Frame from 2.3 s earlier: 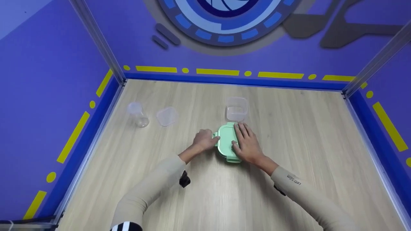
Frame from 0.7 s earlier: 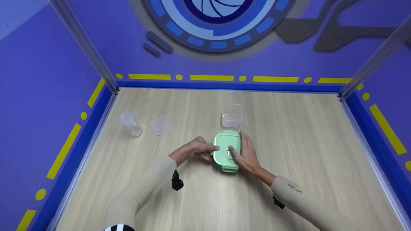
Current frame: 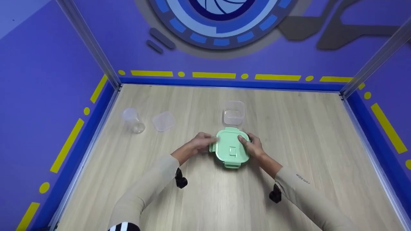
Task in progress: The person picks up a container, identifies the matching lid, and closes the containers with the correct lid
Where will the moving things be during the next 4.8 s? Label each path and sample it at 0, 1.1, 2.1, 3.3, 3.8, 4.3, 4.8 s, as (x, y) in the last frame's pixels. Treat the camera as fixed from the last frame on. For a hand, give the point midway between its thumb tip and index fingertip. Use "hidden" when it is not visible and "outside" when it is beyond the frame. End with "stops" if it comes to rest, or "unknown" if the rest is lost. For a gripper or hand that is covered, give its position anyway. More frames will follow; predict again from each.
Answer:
left hand: (221, 143) (222, 141) (217, 145) (224, 153) (227, 144) (217, 144) (213, 149)
right hand: (243, 137) (232, 137) (229, 145) (230, 145) (231, 145) (230, 145) (227, 146)

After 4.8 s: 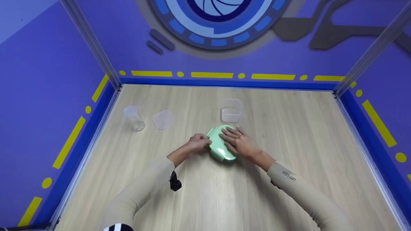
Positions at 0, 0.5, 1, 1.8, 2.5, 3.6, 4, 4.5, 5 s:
green lidded lunch box: (224, 143) (224, 145) (225, 142) (224, 142) (225, 142) (227, 143) (233, 140) (254, 131) (280, 116)
left hand: (212, 145) (212, 145) (213, 142) (213, 143) (215, 144) (215, 147) (204, 141) (188, 138) (181, 139)
right hand: (225, 141) (233, 141) (230, 138) (228, 139) (229, 138) (241, 144) (248, 137) (270, 129) (296, 120)

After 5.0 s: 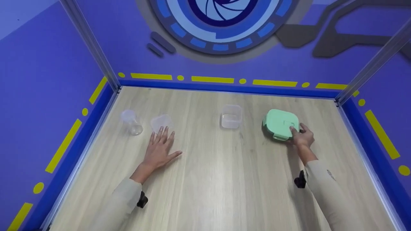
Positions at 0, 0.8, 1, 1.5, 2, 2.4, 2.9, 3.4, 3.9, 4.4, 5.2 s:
green lidded lunch box: (281, 124) (289, 121) stops
clear square container: (231, 117) (231, 117) (231, 117) (231, 117) (231, 117) (229, 118) (230, 124) (233, 143) stops
right hand: (298, 128) (306, 123) (294, 115) (252, 119) (239, 118) (234, 117) (234, 124) (237, 143) (238, 147) stops

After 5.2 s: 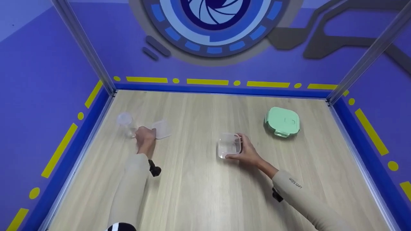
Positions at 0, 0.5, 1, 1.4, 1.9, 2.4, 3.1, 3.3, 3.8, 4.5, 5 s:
translucent square lid: (159, 130) (172, 127) (192, 127) (219, 139) (221, 141) stops
left hand: (155, 134) (170, 130) (190, 131) (212, 138) (222, 149) (220, 143) (213, 141) (214, 142) (215, 139) (223, 144) (221, 146)

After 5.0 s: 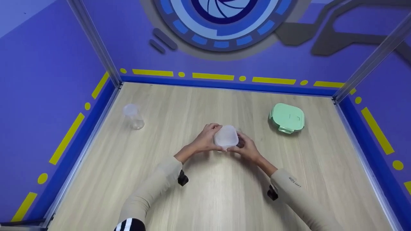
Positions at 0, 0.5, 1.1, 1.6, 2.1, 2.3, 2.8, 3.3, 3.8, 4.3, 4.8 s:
left hand: (226, 140) (218, 141) (224, 139) (224, 139) (216, 137) (217, 140) (220, 138) (219, 139) (223, 134) (225, 137) (228, 139)

